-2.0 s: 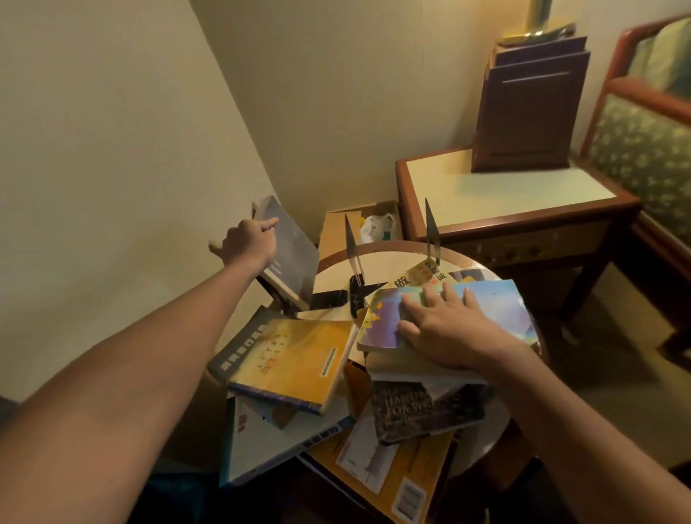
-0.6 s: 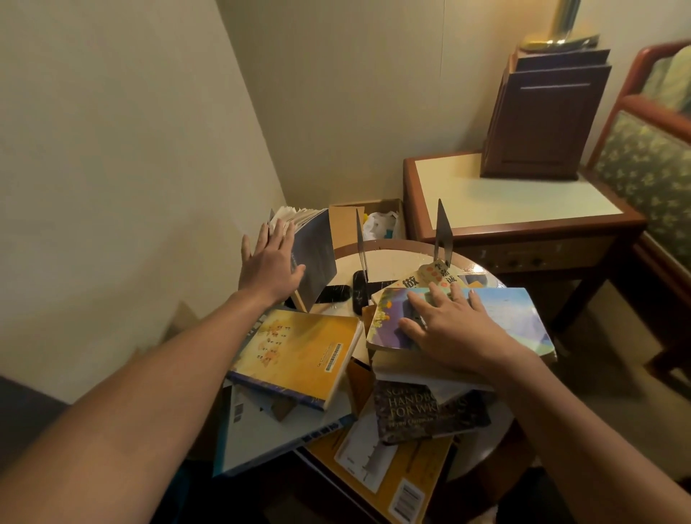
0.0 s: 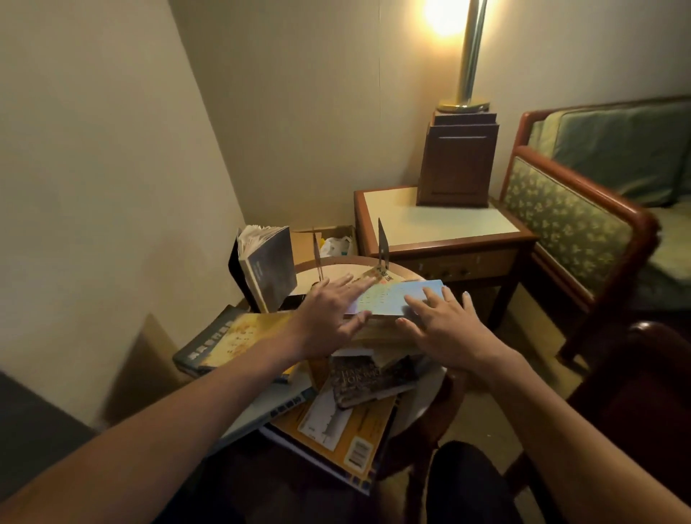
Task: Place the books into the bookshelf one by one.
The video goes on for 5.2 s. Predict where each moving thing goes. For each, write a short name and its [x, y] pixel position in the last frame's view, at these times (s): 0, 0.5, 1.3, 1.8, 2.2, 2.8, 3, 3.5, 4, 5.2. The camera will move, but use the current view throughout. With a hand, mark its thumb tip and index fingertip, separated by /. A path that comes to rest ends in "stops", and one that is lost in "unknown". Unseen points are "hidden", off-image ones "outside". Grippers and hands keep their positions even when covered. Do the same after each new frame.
blue and purple paperback book: [389, 303] [399, 314] [384, 319] [380, 311] [372, 319] [370, 320] [368, 320] [358, 317] [362, 327] [367, 332]
left hand: [368, 313]/[373, 277] [377, 314]/[393, 309] [345, 299]/[355, 279] [364, 317]/[359, 284] [333, 332]/[330, 299] [328, 333]/[324, 298] [320, 326]/[308, 293] [324, 318]/[294, 297] [327, 343]/[313, 305] [329, 324]/[325, 300]
right hand: [398, 319]/[404, 293] [422, 348]/[451, 305] [438, 336]/[448, 294] [378, 324]/[369, 294] [387, 377]/[376, 319] [373, 345]/[380, 294] [367, 326]/[384, 287] [328, 350]/[329, 312] [341, 345]/[340, 309] [342, 349]/[341, 313]

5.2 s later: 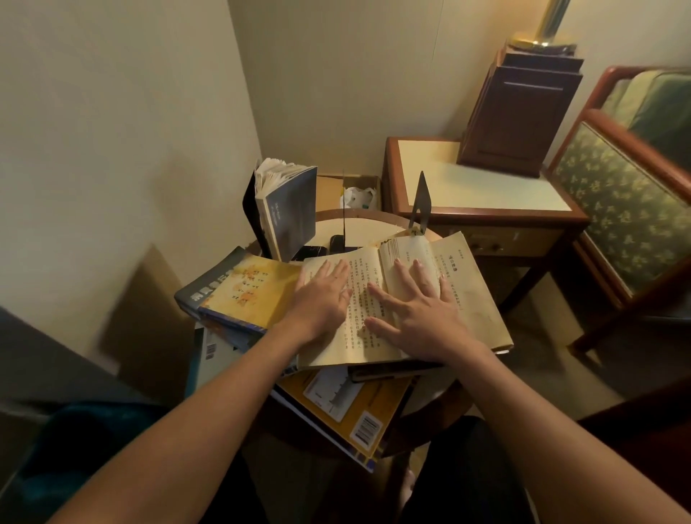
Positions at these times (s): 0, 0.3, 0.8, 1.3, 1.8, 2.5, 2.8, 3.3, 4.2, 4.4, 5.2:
blue and purple paperback book: [393, 303] [393, 302] [393, 302] [393, 302] [393, 301] [391, 295] [393, 291] [397, 288] [388, 301] stops
left hand: [352, 287]/[349, 259] [351, 338]/[349, 300] [349, 282]/[345, 254] [343, 266]/[309, 242] [346, 316]/[329, 273] [348, 303]/[336, 257] [329, 278]/[325, 243] [344, 262]/[309, 236] [346, 308]/[328, 266] [345, 306]/[344, 278] [349, 319]/[347, 288]
right hand: [365, 319]/[368, 277] [365, 319]/[368, 277] [365, 320]/[367, 279] [365, 318]/[367, 278] [366, 317]/[371, 272] [401, 294]/[435, 237] [360, 280]/[377, 235] [342, 290]/[337, 275] [363, 310]/[363, 272] stops

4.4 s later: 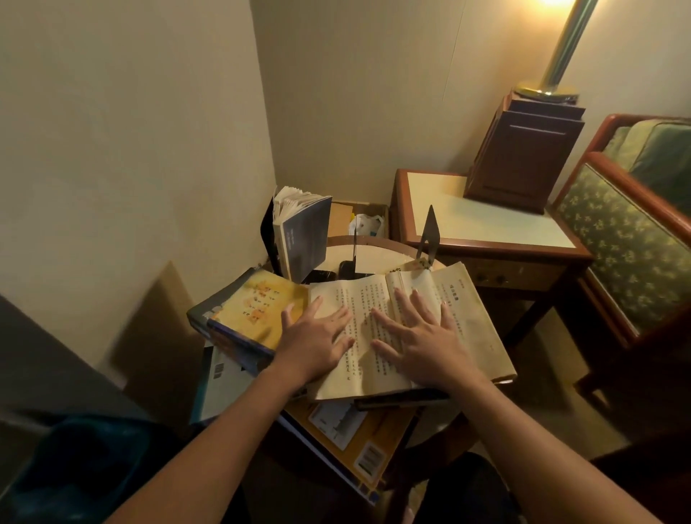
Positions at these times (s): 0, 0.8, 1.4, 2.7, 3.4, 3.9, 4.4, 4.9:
left hand: [354, 333]/[354, 304] [357, 346]/[357, 315] [355, 351]/[357, 323] [355, 302]/[347, 276] [345, 296]/[312, 253] [343, 326]/[325, 289] [345, 310]/[334, 277] [327, 281]/[330, 265]
right hand: [372, 340]/[373, 301] [372, 342]/[373, 303] [373, 341]/[373, 302] [373, 340]/[372, 303] [373, 339]/[373, 302] [389, 337]/[400, 292] [426, 324]/[438, 290] [345, 318]/[368, 288]

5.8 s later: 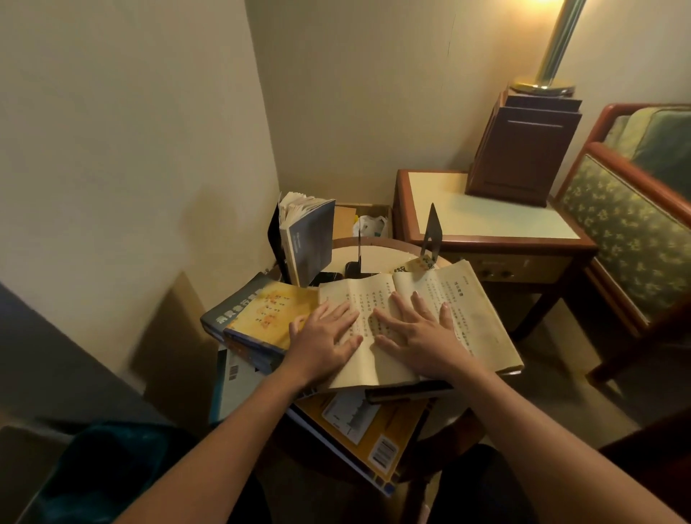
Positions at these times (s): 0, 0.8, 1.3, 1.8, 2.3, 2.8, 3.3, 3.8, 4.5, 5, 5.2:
blue and purple paperback book: [406, 325] [407, 327] [407, 327] [406, 325] [406, 327] [405, 326] [405, 325] [417, 323] [453, 302] [453, 291] [451, 304]
left hand: [361, 333]/[359, 303] [370, 357]/[356, 316] [363, 330]/[358, 306] [363, 304]/[357, 282] [359, 300]/[332, 277] [350, 313]/[338, 284] [347, 332]/[343, 298] [361, 323]/[358, 290] [443, 292]/[423, 249] [471, 307]/[467, 288] [448, 321]/[447, 298]
right hand: [376, 337]/[373, 305] [375, 340]/[372, 307] [376, 340]/[373, 307] [375, 340]/[371, 307] [375, 339]/[371, 306] [372, 336]/[372, 303] [398, 332]/[398, 305] [466, 336]/[478, 311] [479, 290]/[462, 264] [474, 282]/[473, 252] [484, 303]/[474, 264]

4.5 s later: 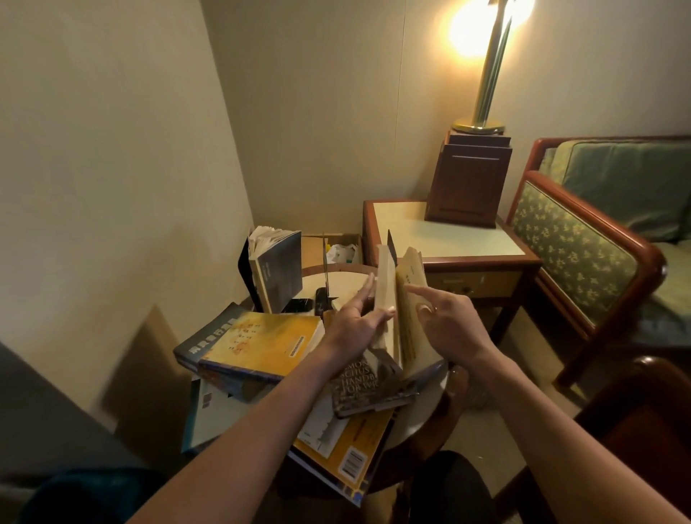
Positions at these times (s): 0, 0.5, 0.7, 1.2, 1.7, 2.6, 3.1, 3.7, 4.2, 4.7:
blue and purple paperback book: [401, 313] [397, 305] [397, 316] [353, 299] [310, 293] [285, 299] [311, 326] [286, 262] [293, 248] [297, 260]
left hand: [390, 305]/[373, 269] [414, 315]/[413, 301] [398, 331]/[398, 311] [356, 268]/[346, 249] [323, 270]/[321, 243] [302, 279]/[288, 253] [272, 296]/[289, 271] [256, 241]/[272, 233] [266, 230]/[279, 225] [275, 256]/[284, 242]
right hand: [421, 301]/[407, 280] [415, 294]/[414, 269] [427, 313]/[417, 279] [398, 268]/[392, 253] [369, 265]/[364, 248] [344, 280]/[344, 256] [348, 306]/[345, 268] [362, 316]/[363, 293] [364, 312]/[366, 287] [363, 311]/[365, 286]

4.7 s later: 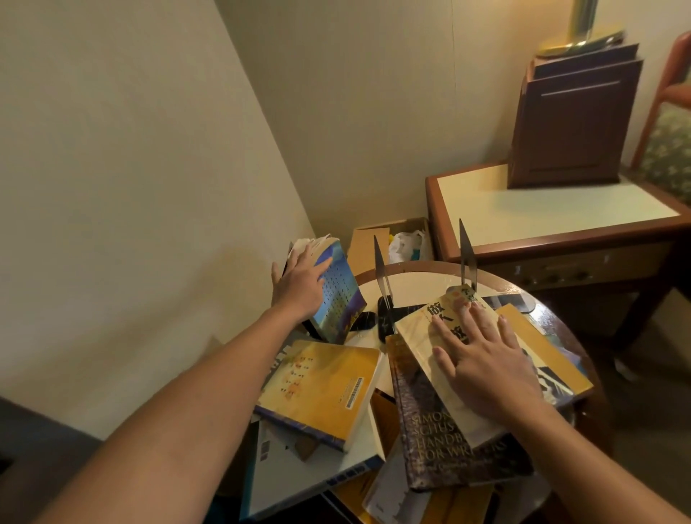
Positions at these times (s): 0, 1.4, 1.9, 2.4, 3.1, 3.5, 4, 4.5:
blue and purple paperback book: [336, 292] [321, 290] [317, 326] stops
cream book with black Chinese title: [471, 364] [471, 364] [471, 364] [455, 391] [447, 439] [416, 415] [415, 387] [412, 432]
left hand: [320, 274]/[329, 254] [335, 293]/[335, 267] [364, 340]/[364, 301] [471, 412]/[437, 363] [423, 366]/[396, 293] [398, 333]/[394, 278] [397, 327]/[391, 287] [377, 334]/[395, 306]
right hand: [436, 343]/[435, 305] [433, 347]/[436, 309] [455, 365]/[463, 324] [477, 388]/[488, 337] [503, 414]/[485, 342] [463, 376]/[477, 289] [460, 351]/[474, 274] [421, 321]/[442, 263]

